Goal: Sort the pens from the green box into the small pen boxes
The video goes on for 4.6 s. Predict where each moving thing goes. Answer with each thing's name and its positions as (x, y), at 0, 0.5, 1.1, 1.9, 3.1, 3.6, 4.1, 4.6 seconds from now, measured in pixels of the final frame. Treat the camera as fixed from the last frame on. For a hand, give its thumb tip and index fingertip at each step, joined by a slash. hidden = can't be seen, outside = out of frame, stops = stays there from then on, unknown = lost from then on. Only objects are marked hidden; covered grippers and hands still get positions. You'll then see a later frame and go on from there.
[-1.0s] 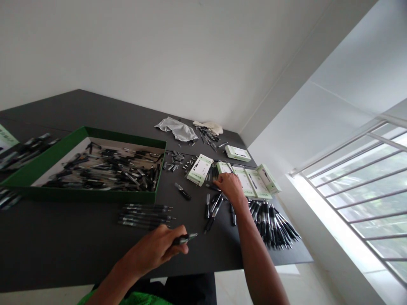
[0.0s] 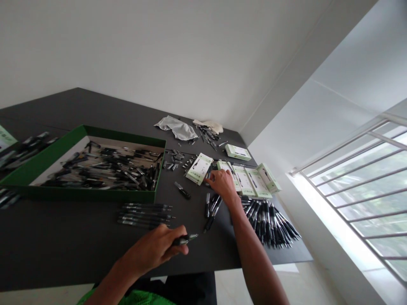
left hand: (188, 247)/(180, 247) (188, 246)/(180, 245) (187, 246)/(180, 244) (186, 242)/(184, 236) (184, 244)/(183, 237) (183, 244)/(183, 236) (185, 243)/(182, 237) (184, 246)/(177, 247)
right hand: (206, 178)/(211, 181) (213, 179)/(214, 183) (217, 177)/(217, 179) (236, 163)/(244, 177) (230, 170)/(220, 167) (229, 170)/(220, 165) (229, 170)/(220, 168) (229, 169)/(220, 180)

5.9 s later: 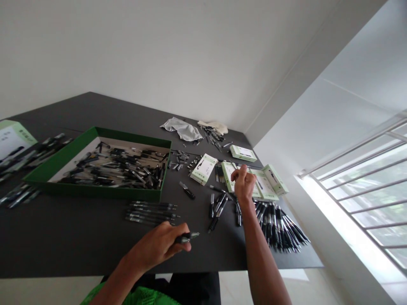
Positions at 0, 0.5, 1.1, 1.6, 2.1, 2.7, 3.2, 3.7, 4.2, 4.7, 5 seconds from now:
bunch of black gel pens: (184, 238) (186, 237) (186, 239) (187, 236) (182, 224) (157, 213) (162, 217) (163, 221) (161, 220) (162, 218) (163, 217)
clear pen cap: hidden hidden hidden hidden hidden hidden hidden hidden hidden (180, 162) (184, 187)
thin pen refill: hidden hidden hidden (236, 169) (230, 170) (228, 177) stops
left hand: (190, 245)/(183, 244) (191, 246)/(184, 243) (190, 246)/(188, 241) (192, 238)/(189, 239) (188, 225)/(184, 233) (165, 215)/(157, 236) (169, 222)/(162, 241) (169, 226)/(162, 244) (166, 225)/(160, 243) (167, 224)/(160, 242) (168, 222)/(168, 241)
right hand: (243, 165)/(232, 183) (241, 168)/(237, 184) (265, 166)/(253, 179) (239, 171)/(238, 172) (236, 172)/(236, 170) (209, 189)/(204, 188) (164, 213)/(162, 211) (186, 179)/(181, 178) (178, 169)/(177, 169) (178, 164)/(177, 163) (187, 180)/(185, 181)

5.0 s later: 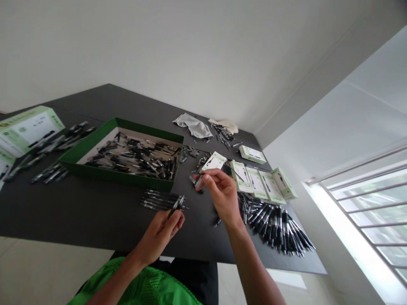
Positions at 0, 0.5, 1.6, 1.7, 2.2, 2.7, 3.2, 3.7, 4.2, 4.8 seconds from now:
bunch of black gel pens: (176, 206) (177, 206) (178, 210) (178, 210) (174, 209) (177, 212) (176, 200) (184, 206) (182, 208) (33, 151)
clear pen cap: (199, 180) (188, 192) (186, 202) (186, 202) (181, 200) (181, 204) (182, 190) hidden hidden (26, 130)
clear pen cap: hidden hidden hidden hidden hidden hidden (202, 153) (192, 195) (185, 204) (34, 139)
left hand: (182, 210)/(179, 228) (183, 210)/(180, 226) (184, 213)/(177, 228) (184, 214)/(176, 229) (181, 213)/(171, 234) (183, 215)/(179, 234) (181, 206)/(179, 221) (182, 207)/(191, 219) (183, 210)/(186, 224) (53, 166)/(64, 171)
right hand: (202, 174)/(200, 175) (193, 186)/(192, 190) (189, 197)/(180, 194) (188, 198)/(180, 195) (194, 187)/(186, 175) (188, 162)/(184, 160) (202, 154)/(196, 152) (191, 196)/(189, 192) (183, 207)/(181, 203) (209, 186)/(205, 166)

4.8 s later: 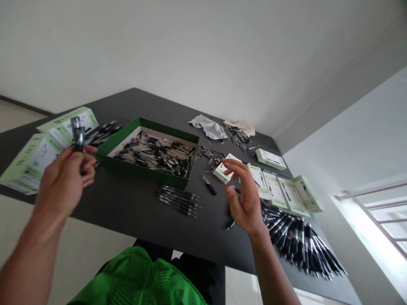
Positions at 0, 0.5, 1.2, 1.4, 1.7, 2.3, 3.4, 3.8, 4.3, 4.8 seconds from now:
second bunch of black gel pens: (177, 206) (177, 206) (177, 206) (177, 206) (177, 206) (177, 206) (185, 212) (193, 209) (191, 209) (192, 204)
right hand: (225, 185)/(222, 165) (233, 169)/(223, 167) (249, 164)/(240, 163) (243, 164)/(234, 162) (231, 166)/(223, 163) (214, 164)/(210, 158) (226, 172)/(217, 170) (232, 173)/(222, 172) (228, 173)/(219, 172) (238, 170)/(228, 169)

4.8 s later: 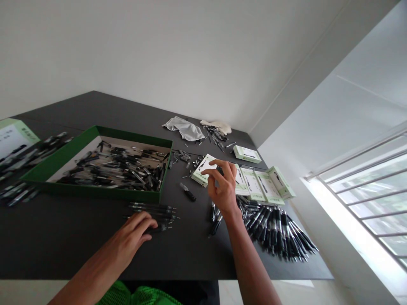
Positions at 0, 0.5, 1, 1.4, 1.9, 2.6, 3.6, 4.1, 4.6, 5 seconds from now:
second bunch of black gel pens: (156, 227) (152, 211) (144, 223) (133, 231) (126, 232) (142, 236) (157, 230) (167, 231) (163, 231) (158, 231)
left hand: (148, 229)/(157, 229) (157, 214)/(166, 212) (159, 222)/(167, 221) (157, 222)/(166, 223) (155, 222)/(165, 221) (156, 224)/(165, 225) (156, 226)/(164, 230) (159, 226)/(166, 230) (158, 228)/(165, 232) (157, 228)/(165, 233)
right hand: (212, 174)/(201, 174) (214, 172)/(203, 172) (211, 171)/(201, 171) (195, 162)/(193, 163) (189, 161)/(189, 160) (194, 167)/(193, 165) (196, 179)/(193, 177) (195, 183)/(193, 181) (195, 183)/(192, 178) (197, 177)/(194, 175)

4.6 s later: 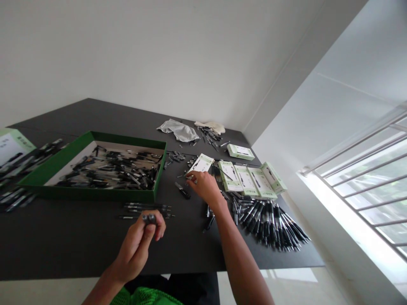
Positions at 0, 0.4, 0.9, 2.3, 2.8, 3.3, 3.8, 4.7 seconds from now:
second bunch of black gel pens: (150, 219) (149, 218) (146, 220) (125, 210) (120, 218) (127, 213) (122, 210) (137, 208)
left hand: (151, 224)/(159, 227) (151, 223)/(159, 229) (149, 223)/(157, 228) (129, 213)/(137, 223) (127, 218)/(134, 226) (133, 216)/(140, 217) (130, 212)/(138, 215) (144, 209)/(149, 214)
right hand: (189, 181)/(186, 177) (190, 175)/(188, 174) (186, 178)/(188, 176) (131, 271)/(120, 266) (123, 288)/(128, 289) outside (197, 230)/(185, 253) (211, 211)/(210, 232)

